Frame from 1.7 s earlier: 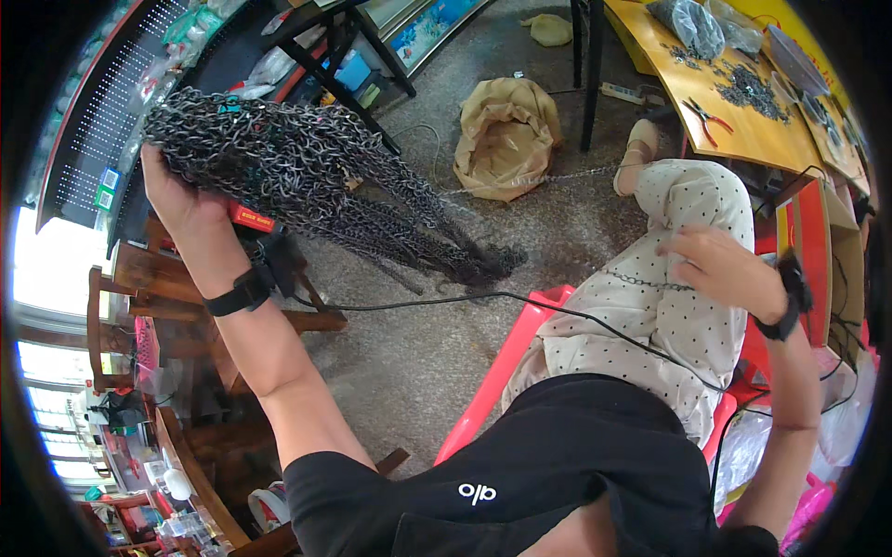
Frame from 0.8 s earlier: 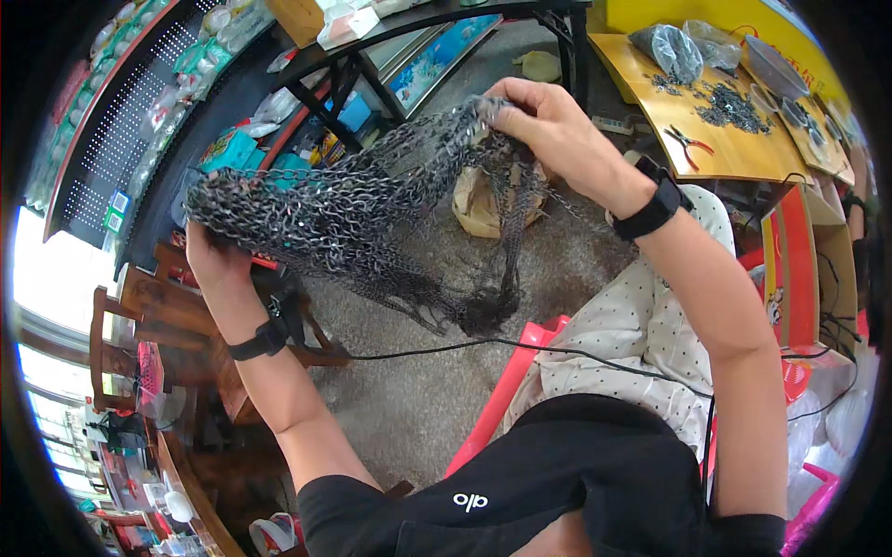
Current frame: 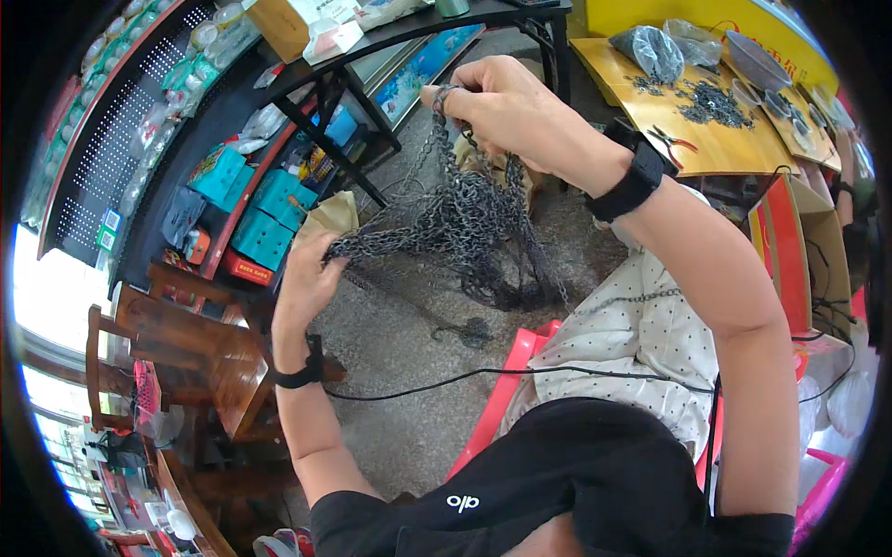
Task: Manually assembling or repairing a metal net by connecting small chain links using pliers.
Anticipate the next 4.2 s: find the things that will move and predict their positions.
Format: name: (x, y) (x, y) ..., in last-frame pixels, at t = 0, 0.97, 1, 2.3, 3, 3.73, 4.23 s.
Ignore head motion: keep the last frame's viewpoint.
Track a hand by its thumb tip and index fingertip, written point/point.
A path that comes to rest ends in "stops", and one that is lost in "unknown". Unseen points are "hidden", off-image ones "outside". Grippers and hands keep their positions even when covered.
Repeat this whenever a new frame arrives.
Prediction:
tangled dark metal chain: (457, 226) (419, 244) (415, 246) (378, 261) (373, 258) (413, 257) (384, 241)
left hand: (343, 259)/(343, 244) (339, 222)/(360, 199) (324, 216)/(350, 197) (302, 242)/(314, 207) (256, 218)/(297, 173) (383, 251)/(369, 207) (352, 232)/(342, 207)
right hand: (427, 99)/(464, 120) (524, 208)/(523, 200) (532, 236)/(525, 218) (727, 125)/(732, 153) (461, 261)/(467, 238) (395, 73)/(418, 96) (461, 256)/(417, 238)

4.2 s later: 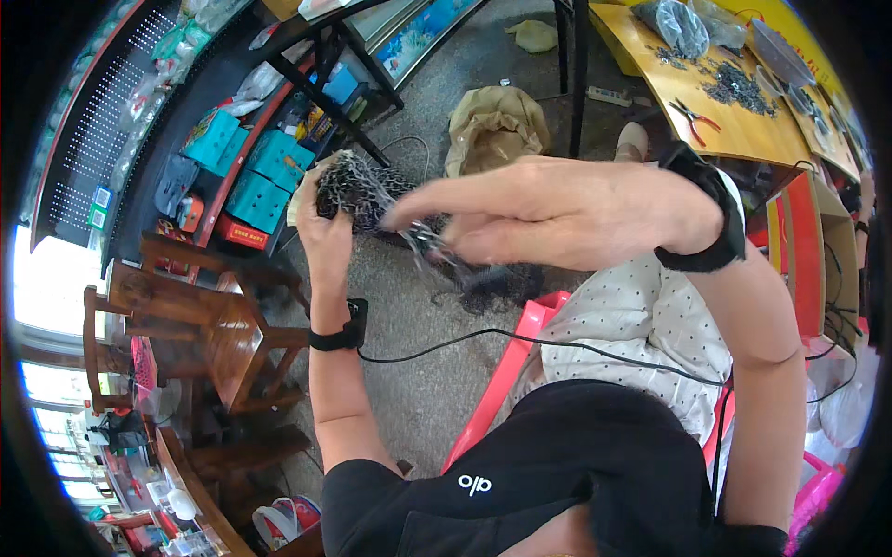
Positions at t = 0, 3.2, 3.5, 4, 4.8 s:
tangled dark metal chain: (383, 206) (464, 233) (457, 228) (447, 234) (562, 262)
left hand: (348, 195)/(337, 167) (403, 169)/(416, 167) (383, 164)/(398, 160) (373, 177)/(389, 175) (524, 241)/(521, 220)
right hand: (478, 228)/(424, 204) (856, 387)/(852, 398) (757, 334)/(759, 317) (521, 228)/(524, 247) (598, 101)/(620, 127)

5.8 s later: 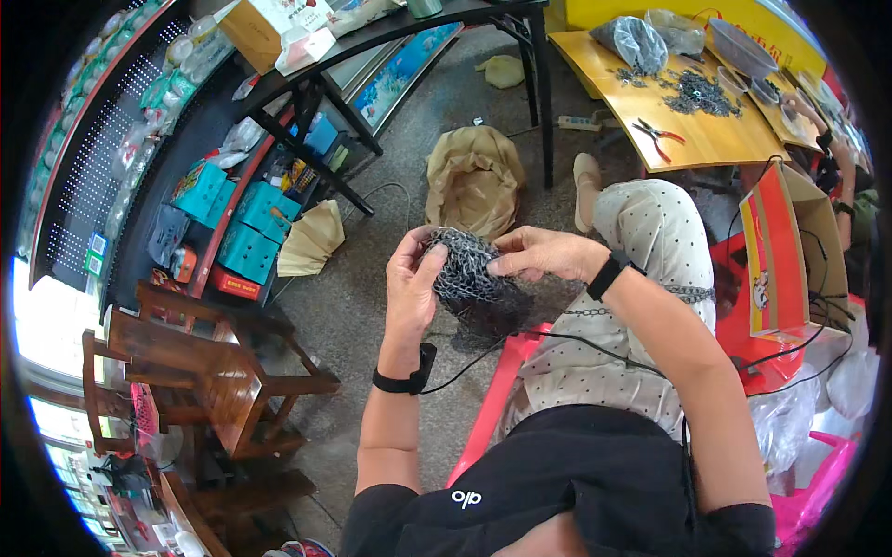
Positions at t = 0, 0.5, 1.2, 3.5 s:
tangled dark metal chain: (471, 276) (483, 269) (465, 269) (450, 321)
left hand: (443, 247)/(439, 226) (442, 267)/(441, 256) (386, 252)/(391, 238) (310, 277)/(317, 287)
right hand: (491, 264)/(486, 268) (527, 225)/(539, 215) (620, 167)/(627, 166) (704, 223)/(699, 188)

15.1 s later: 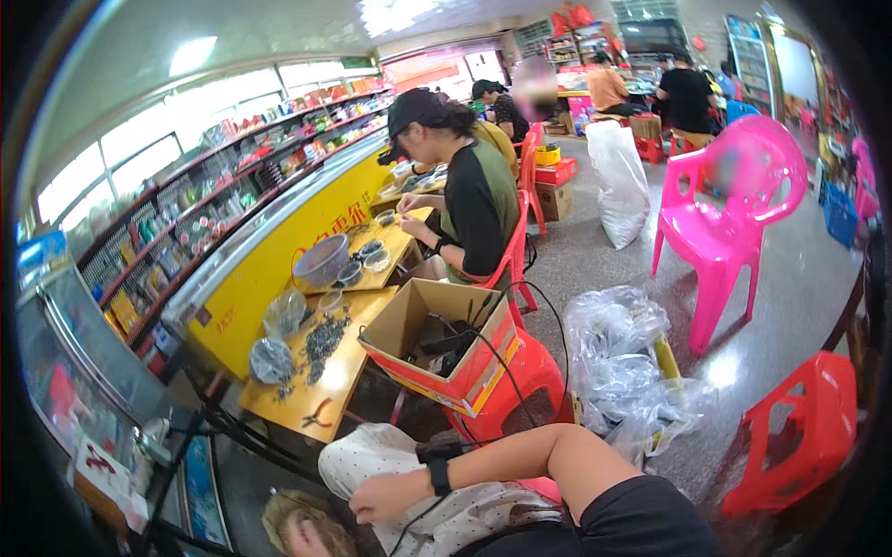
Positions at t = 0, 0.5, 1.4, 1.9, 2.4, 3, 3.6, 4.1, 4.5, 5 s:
tangled dark metal chain: hidden hidden (361, 546) (367, 556) outside outside outside outside outside (360, 520)
left hand: (308, 524)/(296, 513) (344, 524)/(353, 534) (349, 535)/(360, 543) (340, 538)/(354, 541) (331, 544)/(338, 548) (368, 531)/(355, 513) (359, 527)/(372, 529) (360, 527)/(373, 531) (359, 526)/(370, 530) (349, 537)/(354, 538)
right hand: (364, 519)/(368, 512) (359, 519)/(358, 514) (510, 383)/(515, 379) (519, 421)/(514, 422) (362, 534)/(372, 537) (374, 518)/(379, 518) (363, 500)/(366, 518) (373, 520)/(373, 525) (369, 524)/(369, 526) (373, 506)/(371, 506)

